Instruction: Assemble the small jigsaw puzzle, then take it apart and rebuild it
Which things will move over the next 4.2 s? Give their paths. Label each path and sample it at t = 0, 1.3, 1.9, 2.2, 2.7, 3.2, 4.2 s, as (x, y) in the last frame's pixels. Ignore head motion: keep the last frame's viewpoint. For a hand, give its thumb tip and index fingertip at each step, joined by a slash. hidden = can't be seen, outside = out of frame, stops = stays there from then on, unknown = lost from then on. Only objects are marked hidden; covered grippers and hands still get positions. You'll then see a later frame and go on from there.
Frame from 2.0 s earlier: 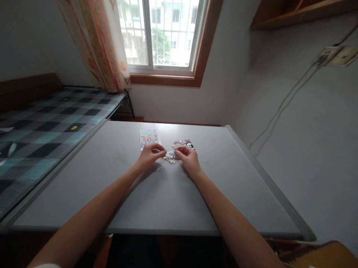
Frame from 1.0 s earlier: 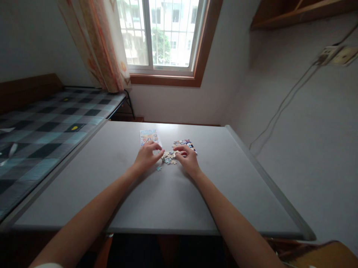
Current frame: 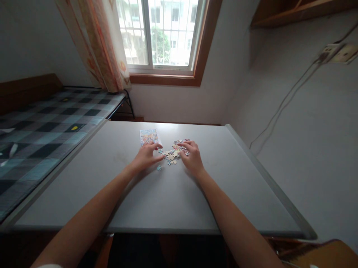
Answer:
assembled jigsaw section with blue and white picture: (184, 145) (184, 144) (172, 158) (172, 158) (171, 148) (169, 153) (161, 153)
left hand: (165, 157)/(164, 149) (166, 151)/(166, 142) (169, 154)/(170, 151) (169, 155)/(169, 151) (166, 148)/(169, 147) (170, 154)/(170, 152) (167, 148)/(168, 149)
right hand: (183, 150)/(178, 145) (194, 139)/(190, 141) (179, 149)/(179, 149) (178, 150)/(177, 149) (180, 147)/(182, 148) (178, 148)/(179, 151) (176, 149)/(178, 149)

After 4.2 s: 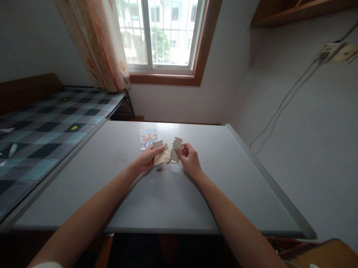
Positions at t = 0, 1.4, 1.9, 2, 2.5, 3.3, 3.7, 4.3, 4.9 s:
assembled jigsaw section with blue and white picture: (161, 153) (142, 146) stops
small multicolored jigsaw chunk: (177, 150) (175, 151) (172, 151) (171, 152) (169, 155) (166, 151) (168, 155) stops
left hand: (166, 148)/(167, 149) (167, 149)/(171, 151) (167, 153)/(167, 146) (167, 152)/(168, 146) (167, 154)/(169, 152) (166, 149)/(165, 149) (169, 155)/(168, 154) stops
right hand: (176, 149)/(178, 149) (173, 153)/(167, 151) (180, 146)/(179, 144) (177, 149)/(177, 146) (174, 152)/(173, 150) (174, 149)/(173, 151) (173, 152)/(174, 154) (173, 153)/(175, 156) (174, 152)/(177, 157)

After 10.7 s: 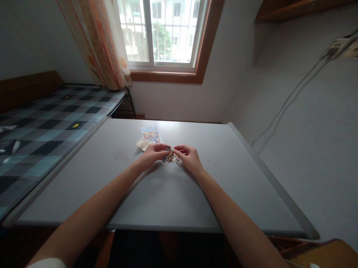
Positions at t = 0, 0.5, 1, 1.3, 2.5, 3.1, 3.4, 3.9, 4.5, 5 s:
left hand: (171, 152)/(170, 148) (173, 156)/(171, 149) (170, 153)/(169, 147) (172, 155)/(171, 148) (171, 151)/(171, 148) (170, 152)/(170, 149) (170, 153)/(171, 150) (169, 149)/(168, 145) (171, 152)/(169, 156) (170, 149)/(167, 154)

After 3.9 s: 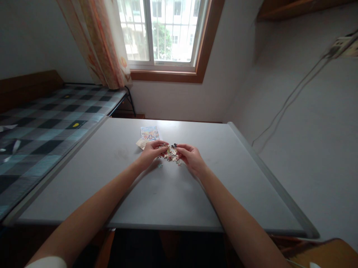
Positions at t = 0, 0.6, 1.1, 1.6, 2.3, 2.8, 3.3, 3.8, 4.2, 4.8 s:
left hand: (169, 148)/(168, 145) (171, 151)/(169, 155) (170, 149)/(167, 153) (169, 150)/(172, 147) (170, 150)/(167, 149) (170, 149)/(168, 149) (172, 152)/(172, 154) (170, 148)/(169, 152) (172, 152)/(173, 154) (171, 150)/(170, 150)

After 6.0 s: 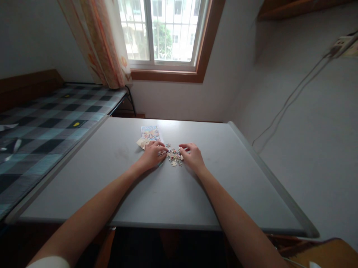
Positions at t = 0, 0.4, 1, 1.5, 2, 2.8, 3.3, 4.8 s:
assembled jigsaw section with blue and white picture: (143, 143) (143, 142) (152, 145) (152, 147) (167, 140) (174, 148) (170, 153) (166, 153)
left hand: (167, 154)/(168, 152) (162, 153)/(164, 149) (155, 146)/(158, 139) (145, 141)/(146, 130) (160, 137)/(158, 135) (169, 158)/(169, 156) (170, 150)/(170, 149) (170, 153)/(171, 150)
right hand: (181, 149)/(178, 147) (182, 148)/(178, 147) (187, 144)/(183, 142) (185, 145)/(182, 144) (178, 142)/(173, 153) (179, 144)/(180, 144) (175, 150)/(176, 150) (174, 151)/(173, 149)

